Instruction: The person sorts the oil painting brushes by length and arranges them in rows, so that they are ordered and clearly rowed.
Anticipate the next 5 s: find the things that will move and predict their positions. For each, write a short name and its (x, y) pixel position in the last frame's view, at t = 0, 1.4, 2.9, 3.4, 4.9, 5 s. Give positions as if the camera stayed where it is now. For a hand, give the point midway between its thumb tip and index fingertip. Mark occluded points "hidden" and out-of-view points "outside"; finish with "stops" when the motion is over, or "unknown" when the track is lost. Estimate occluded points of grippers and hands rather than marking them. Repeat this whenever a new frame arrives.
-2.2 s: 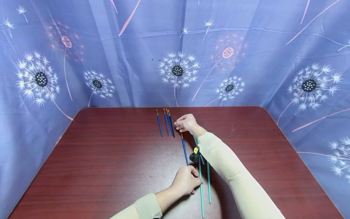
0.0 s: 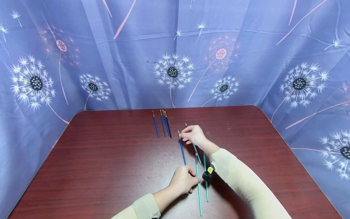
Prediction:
blue paintbrush: (182, 148) (182, 148) (183, 143) (182, 142) (179, 125) (179, 124)
right hand: (182, 134) (181, 143) (182, 139) (181, 137) (180, 119) (179, 119)

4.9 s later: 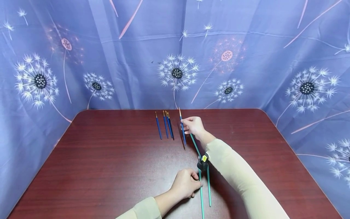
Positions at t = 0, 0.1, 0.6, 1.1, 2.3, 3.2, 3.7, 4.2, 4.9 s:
blue paintbrush: (183, 127) (182, 126) (179, 126) (178, 126) (176, 126) (172, 127) stops

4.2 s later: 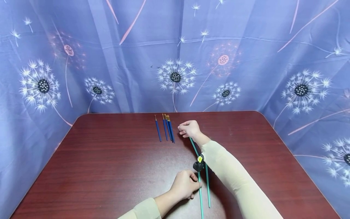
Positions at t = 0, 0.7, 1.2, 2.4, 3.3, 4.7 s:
long mint-green paintbrush: (195, 147) (195, 147) (195, 147) (195, 148) (197, 146) (211, 158)
long mint-green paintbrush: (200, 186) (200, 186) (200, 187) (200, 187) (200, 185) (199, 175)
left hand: (201, 184) (201, 184) (201, 184) (201, 184) (201, 183) (200, 172)
right hand: (181, 127) (184, 130) (189, 133) (192, 141) (197, 139) (212, 149)

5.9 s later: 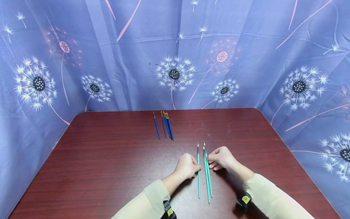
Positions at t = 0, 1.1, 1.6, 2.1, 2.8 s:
long mint-green paintbrush: (208, 169) (198, 165) stops
long mint-green paintbrush: (199, 170) (194, 166) (191, 163) stops
long mint-green paintbrush: (207, 174) (196, 170) (194, 167) stops
left hand: (201, 168) (195, 163) (193, 161) (193, 158) (167, 131)
right hand: (209, 159) (200, 155) (198, 152) (200, 148) (200, 148)

